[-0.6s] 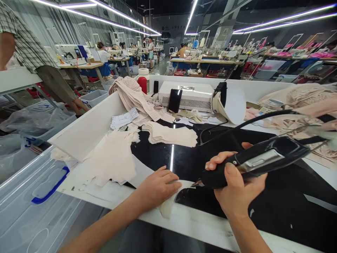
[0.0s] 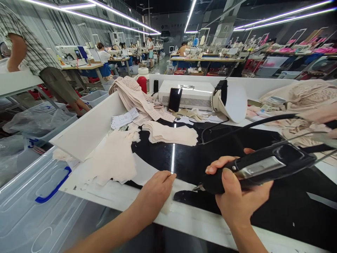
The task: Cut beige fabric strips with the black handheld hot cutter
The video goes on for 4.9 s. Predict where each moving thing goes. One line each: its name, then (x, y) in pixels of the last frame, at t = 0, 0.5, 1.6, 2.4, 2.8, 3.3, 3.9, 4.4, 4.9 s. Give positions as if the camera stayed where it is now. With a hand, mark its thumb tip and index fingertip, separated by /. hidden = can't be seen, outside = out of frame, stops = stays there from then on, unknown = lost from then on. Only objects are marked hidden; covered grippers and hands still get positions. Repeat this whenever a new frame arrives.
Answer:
black handheld hot cutter: (257, 167) (260, 177) (261, 178) (238, 160) (239, 160) (236, 160) (234, 159) (244, 163) (231, 157)
beige fabric piece: (158, 183) (157, 177) stops
left hand: (167, 183)/(176, 179) (165, 184)/(172, 184) (182, 218)/(183, 190) (185, 220)/(185, 191) (184, 219)/(185, 191) (183, 218)/(185, 192) (180, 218)/(183, 193) stops
right hand: (219, 163)/(246, 151) (219, 170)/(249, 158) (220, 169)/(249, 158) (208, 158)/(229, 144) (207, 158)/(230, 146) (205, 158)/(228, 146) (204, 158)/(226, 146) (208, 161)/(230, 149) (201, 156)/(221, 145)

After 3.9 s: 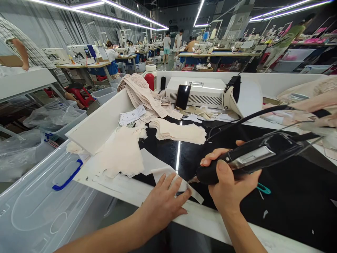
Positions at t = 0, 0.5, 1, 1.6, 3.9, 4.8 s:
black handheld hot cutter: (247, 157) (259, 163) (244, 156) (236, 154) (251, 159) (259, 169)
beige fabric piece: (164, 171) (164, 171) (164, 172) (163, 173) (169, 178) (167, 176)
left hand: (185, 214)/(190, 190) (187, 214)/(191, 190) (186, 214)/(191, 191) (181, 214)/(189, 191) (165, 178)/(168, 180) (183, 191)/(186, 191)
right hand: (215, 156)/(239, 144) (219, 159)/(244, 147) (212, 154)/(233, 143) (203, 153)/(227, 143) (225, 156)/(252, 138) (221, 167)/(242, 152)

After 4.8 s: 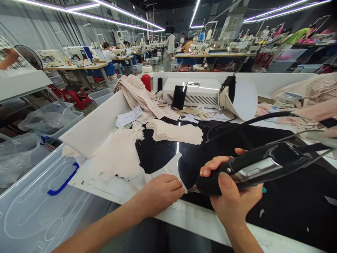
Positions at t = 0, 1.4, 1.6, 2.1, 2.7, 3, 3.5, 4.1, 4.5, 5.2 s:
black handheld hot cutter: (253, 169) (244, 158) (242, 157) (239, 154) (247, 167) (246, 167) (247, 167) (237, 160) (237, 156) (241, 164)
beige fabric piece: (164, 177) (166, 178) (166, 178) (166, 179) (172, 188) (172, 187) (170, 187) (172, 187) (173, 188) (167, 201)
left hand: (181, 192)/(184, 192) (176, 190)/(185, 192) (176, 190)/(186, 192) (175, 190)/(186, 192) (175, 208)/(187, 198) (181, 200)/(186, 200) (176, 195)/(182, 192) (177, 195)/(182, 192) (177, 195)/(182, 192) (169, 177)/(181, 180)
right hand: (216, 167)/(236, 152) (212, 156)/(231, 142) (211, 157)/(231, 143) (210, 152)/(229, 140) (212, 164)/(231, 150) (212, 165)/(230, 152) (208, 166)/(228, 151) (203, 159)/(222, 148) (204, 155)/(224, 143) (209, 162)/(227, 149)

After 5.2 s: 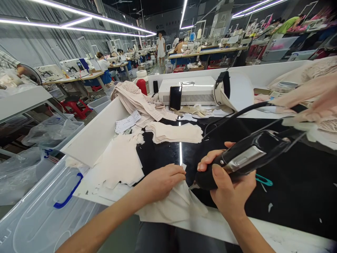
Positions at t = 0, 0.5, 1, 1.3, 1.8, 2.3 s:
left hand: (173, 179)/(186, 181) (164, 174)/(180, 178) (163, 178)/(177, 182) (171, 181)/(179, 183) (168, 181)/(183, 186) (168, 183)/(183, 189)

